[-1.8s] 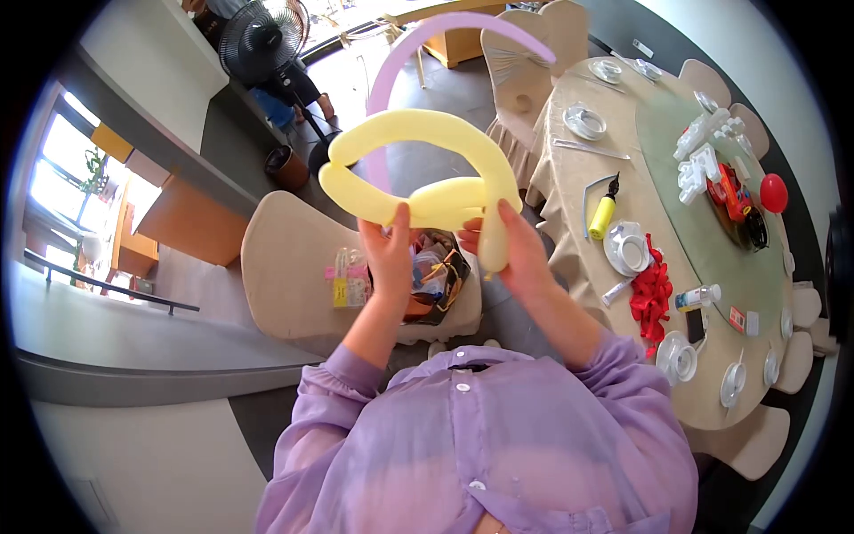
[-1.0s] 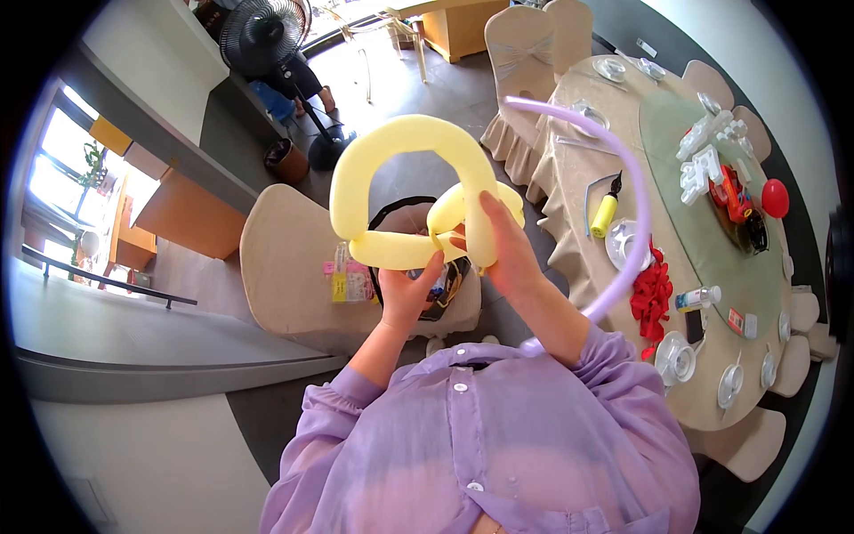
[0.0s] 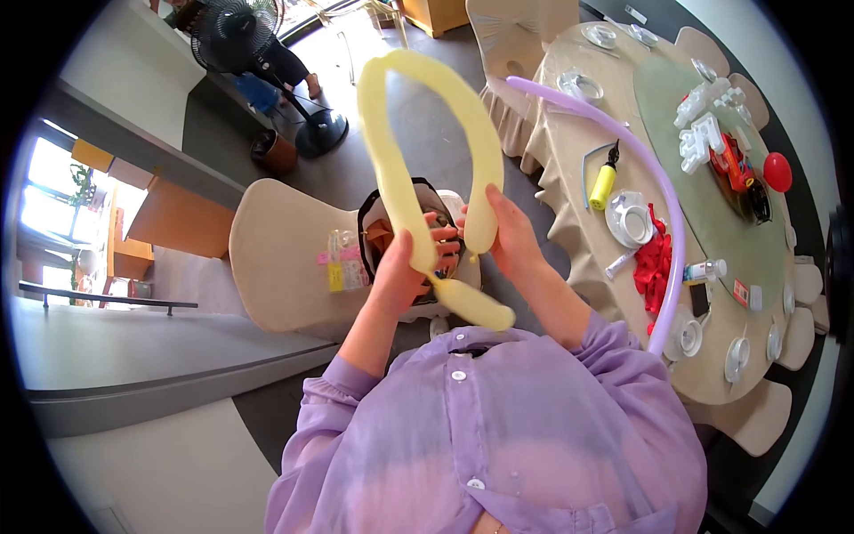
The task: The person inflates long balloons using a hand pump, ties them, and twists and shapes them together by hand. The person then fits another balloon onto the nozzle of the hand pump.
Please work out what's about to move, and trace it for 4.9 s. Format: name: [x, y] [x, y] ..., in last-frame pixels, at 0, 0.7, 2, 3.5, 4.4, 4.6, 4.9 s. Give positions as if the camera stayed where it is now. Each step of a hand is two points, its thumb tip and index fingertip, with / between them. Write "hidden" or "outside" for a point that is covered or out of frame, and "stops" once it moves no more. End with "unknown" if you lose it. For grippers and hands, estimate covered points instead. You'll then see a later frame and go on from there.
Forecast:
long yellow balloon: [407, 64] [443, 55] [482, 99] [561, 111] [596, 86] [600, 95] [603, 95]
left hand: [406, 226]/[435, 214] [356, 218]/[380, 216] [420, 214]/[428, 208] [407, 224]/[427, 223] [441, 262]/[452, 258] [439, 270]/[448, 267] [448, 280]/[455, 278]
right hand: [494, 188]/[475, 199] [521, 191]/[499, 201] [494, 238]/[481, 238] [596, 212]/[587, 214] [652, 169]/[651, 173] [658, 185]/[666, 193] [661, 198]/[679, 199]

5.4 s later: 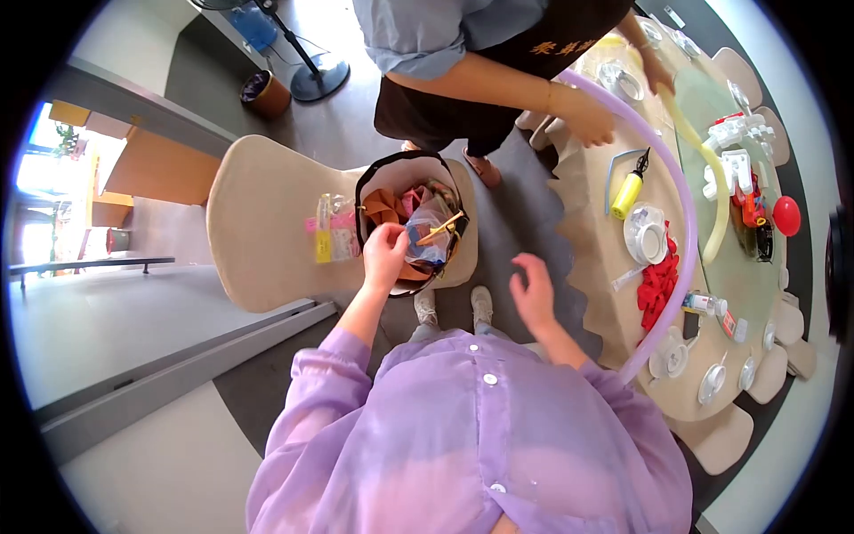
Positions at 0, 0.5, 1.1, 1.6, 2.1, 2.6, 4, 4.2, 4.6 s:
long purple balloon: [678, 180] [678, 180] [741, 261] [716, 231] outside stops
yellow and black hand pump: [630, 190] [630, 190] [630, 190] [631, 185] [601, 288] [614, 384] [602, 421] stops
left hand: [404, 233]/[401, 232] [447, 241]/[450, 231] [597, 277]/[596, 273] [627, 209]/[614, 192] [578, 318]/[576, 296] [587, 340]/[591, 329] [599, 412]/[597, 411] [604, 412]/[600, 414] [593, 416]/[590, 405]
right hand: [518, 277]/[519, 263] [584, 329]/[586, 324] [692, 312]/[694, 311] [677, 313]/[694, 304] [618, 292]/[618, 274] [601, 392]/[619, 371] [599, 429]/[600, 417] [600, 428]/[603, 417] [598, 421]/[596, 411]

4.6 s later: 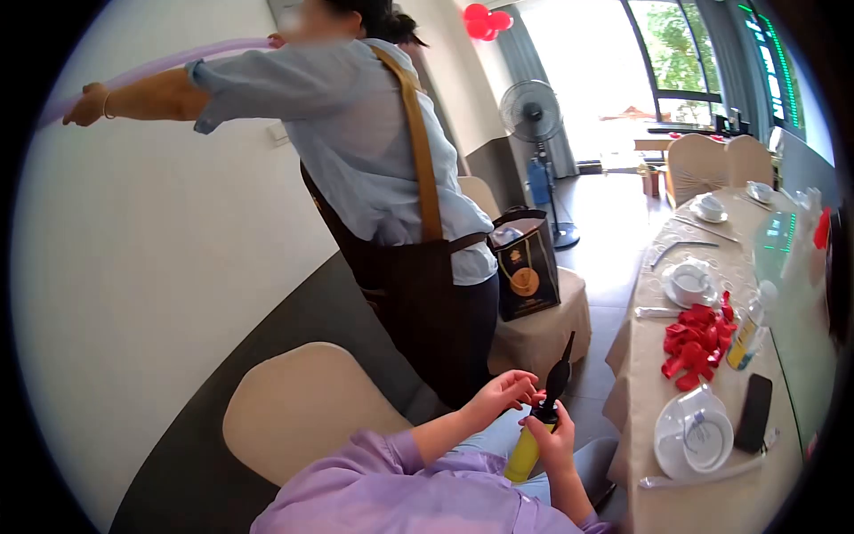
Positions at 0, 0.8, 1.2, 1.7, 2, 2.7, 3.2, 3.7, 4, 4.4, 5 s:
yellow and black hand pump: [534, 434] [451, 417] [464, 408] [512, 438] [510, 431] [507, 423] [511, 426] [511, 425] [512, 439] [519, 425] [517, 452]
small red balloon: [538, 399] [459, 389] [467, 392] [531, 365] [527, 358] [525, 363] [536, 372] [537, 375] [531, 387] [531, 369] [546, 381]
left hand: [526, 380]/[535, 383] [459, 403]/[466, 403] [466, 407]/[470, 413] [520, 359]/[531, 366] [519, 359]/[530, 368] [525, 382]/[535, 386] [529, 374]/[542, 390] [531, 380]/[541, 392] [532, 395]/[534, 406] [539, 380]/[540, 387] [546, 391]/[544, 398]
right hand: [527, 420]/[536, 403] [452, 410]/[457, 391] [462, 407]/[465, 391] [507, 437]/[521, 426] [505, 428]/[519, 420] [508, 421]/[516, 418] [517, 422]/[518, 419] [518, 425]/[517, 420] [526, 433]/[524, 432] [509, 449]/[513, 457] [505, 475]/[509, 482]

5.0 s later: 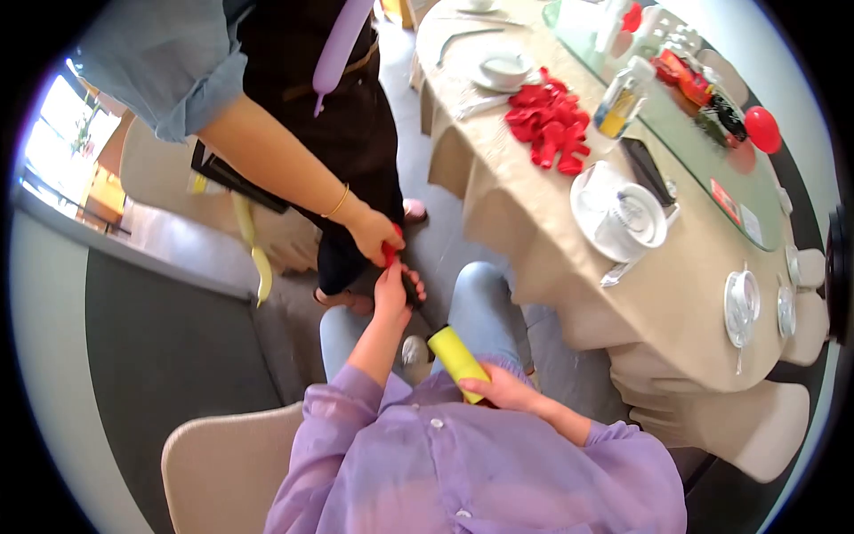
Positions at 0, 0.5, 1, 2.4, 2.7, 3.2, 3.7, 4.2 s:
yellow and black hand pump: [450, 351] [440, 348] [437, 342] [427, 348] stops
small red balloon: [391, 248] [377, 263] [402, 249] [379, 257] [376, 258] [369, 264] [368, 270] [360, 275]
left hand: [400, 259]/[404, 268] [390, 259]/[394, 268] [407, 251]/[412, 259] [389, 262]/[393, 270] [385, 264]/[391, 271] [384, 269]/[387, 276] [379, 273]/[384, 280] [375, 277]/[379, 283]
right hand: [459, 381]/[462, 378] [447, 381]/[448, 377] [605, 306]/[616, 305] [779, 166]/[781, 168] [772, 163]/[777, 163] [758, 161]/[773, 152] [754, 158]/[768, 150] [741, 149]/[754, 138]

